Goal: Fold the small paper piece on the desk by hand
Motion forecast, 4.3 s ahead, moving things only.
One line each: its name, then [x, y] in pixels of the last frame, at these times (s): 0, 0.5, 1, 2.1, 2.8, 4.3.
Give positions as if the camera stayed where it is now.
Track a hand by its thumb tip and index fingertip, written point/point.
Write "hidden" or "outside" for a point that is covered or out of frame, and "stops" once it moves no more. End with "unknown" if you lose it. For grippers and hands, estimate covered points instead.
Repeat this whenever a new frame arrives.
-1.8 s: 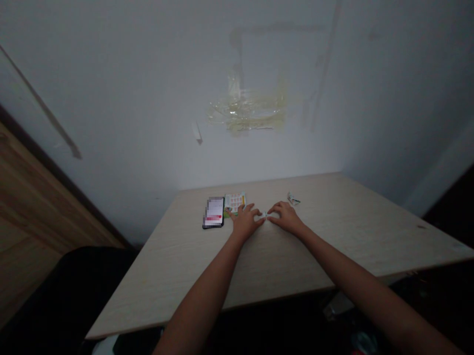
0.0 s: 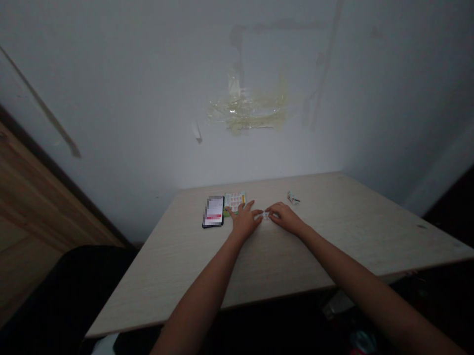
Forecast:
left hand: [262, 218]/[263, 213] [262, 217]/[261, 213] [261, 215]/[262, 211] [262, 211]/[262, 211] [262, 209]/[263, 210] [253, 205]/[254, 206]
right hand: [270, 217]/[267, 216] [269, 216]/[267, 212] [269, 216]/[267, 212] [268, 211]/[268, 212] [268, 210]/[268, 211] [275, 200]/[275, 203]

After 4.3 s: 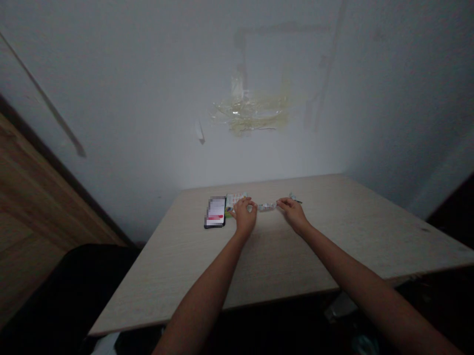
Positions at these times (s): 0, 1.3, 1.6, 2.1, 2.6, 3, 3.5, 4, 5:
left hand: [255, 206]/[256, 207] [262, 216]/[261, 215] [264, 216]/[261, 214] [265, 215]/[260, 214] [264, 215]/[259, 214] [264, 215]/[261, 213] [265, 219]/[263, 217] [265, 218]/[262, 217] [263, 213]/[262, 214]
right hand: [277, 201]/[277, 204] [275, 213]/[273, 213] [270, 216]/[275, 213] [270, 214]/[275, 214] [269, 214]/[276, 215] [270, 215]/[270, 212] [272, 218]/[272, 218] [271, 218]/[268, 217] [270, 214]/[270, 213]

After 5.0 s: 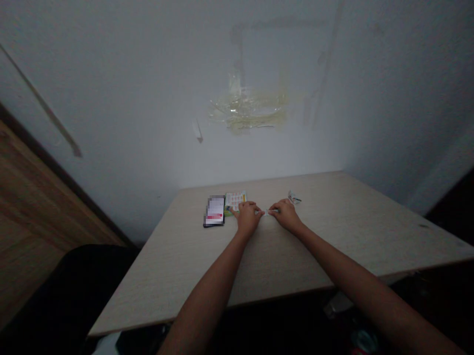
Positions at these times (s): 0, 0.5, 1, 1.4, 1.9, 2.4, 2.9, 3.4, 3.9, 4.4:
left hand: [262, 211]/[261, 212] [264, 213]/[262, 210] [267, 217]/[263, 218] [268, 217]/[266, 217] stops

